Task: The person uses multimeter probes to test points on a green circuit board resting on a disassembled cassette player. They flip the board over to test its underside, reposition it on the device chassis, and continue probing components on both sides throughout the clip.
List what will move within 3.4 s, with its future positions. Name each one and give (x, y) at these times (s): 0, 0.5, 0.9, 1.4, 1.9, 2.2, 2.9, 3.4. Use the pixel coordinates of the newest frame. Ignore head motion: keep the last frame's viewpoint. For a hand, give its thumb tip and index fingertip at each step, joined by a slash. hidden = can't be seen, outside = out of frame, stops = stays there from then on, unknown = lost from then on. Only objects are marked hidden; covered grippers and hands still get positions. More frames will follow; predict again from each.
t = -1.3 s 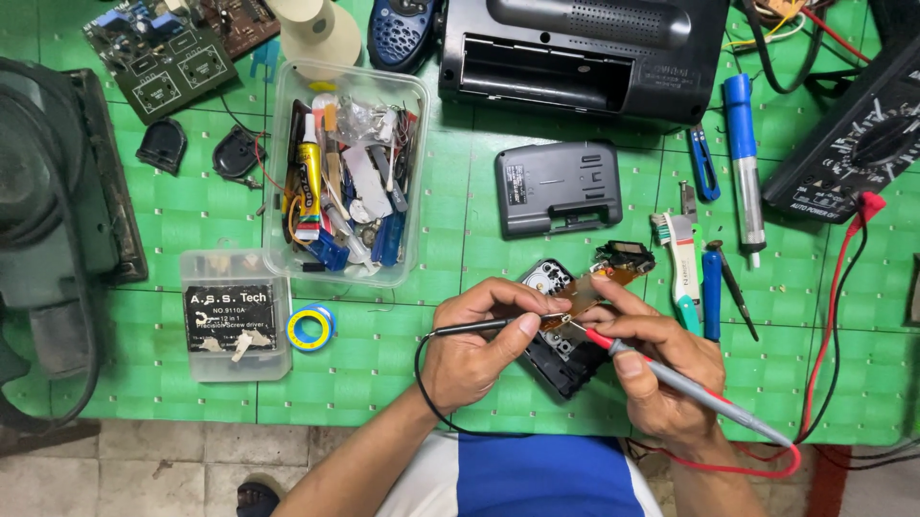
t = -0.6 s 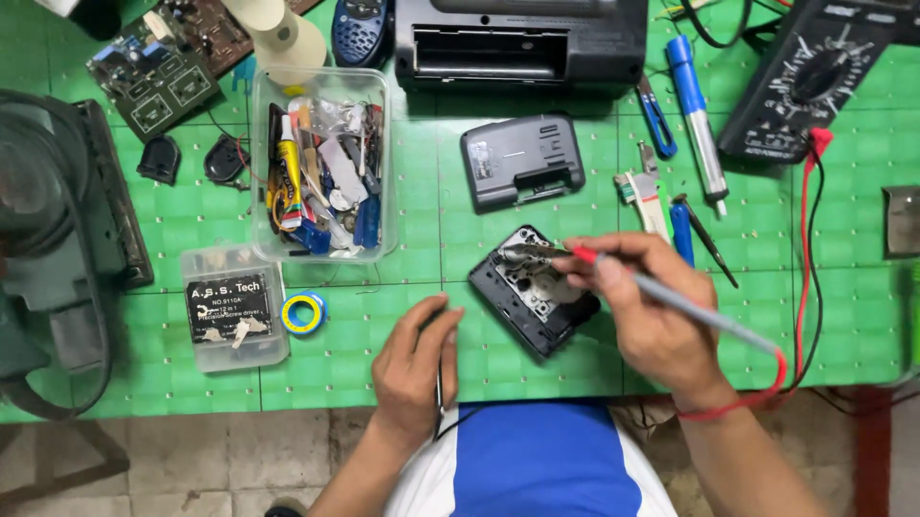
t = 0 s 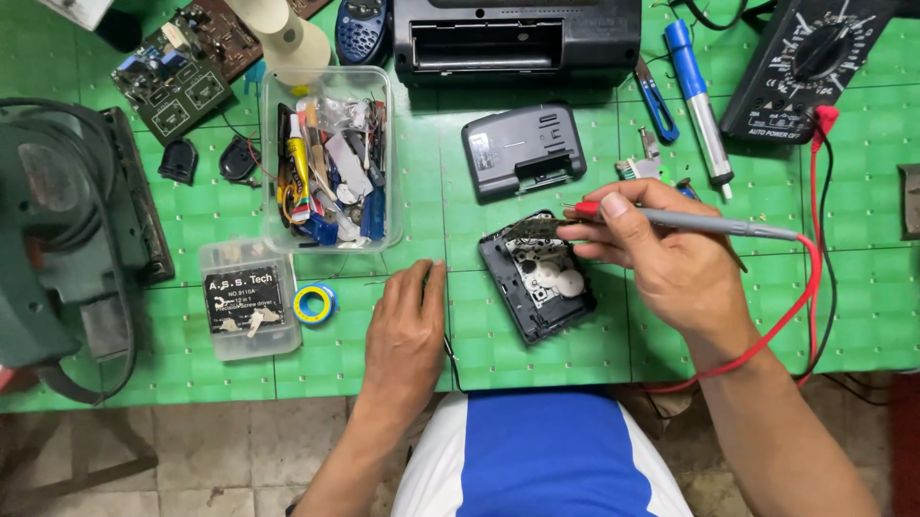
red and gray multimeter probe: (678, 220) (681, 198) (668, 168) (716, 243) (641, 244) (636, 247) (618, 307) (647, 315)
black multimeter probe: (446, 333) (464, 309) (464, 309) (467, 297) (454, 282) (453, 283) stops
green circuit board: (538, 230) (545, 216) (549, 199) (565, 199) (569, 203) (565, 207) (582, 233) (578, 243)
left hand: (429, 300)/(438, 262) (430, 284)/(445, 247) (445, 273)/(456, 246) (476, 308)/(469, 272) (451, 264)/(448, 245) (516, 264)/(491, 221) (511, 263)/(496, 214) (491, 319)/(433, 276)
right hand: (609, 197)/(592, 208) (619, 173)/(602, 191) (612, 147)/(591, 162) (655, 188)/(645, 171) (589, 241)/(609, 194) (587, 242)/(599, 196) (579, 270)/(617, 244) (621, 272)/(640, 249)

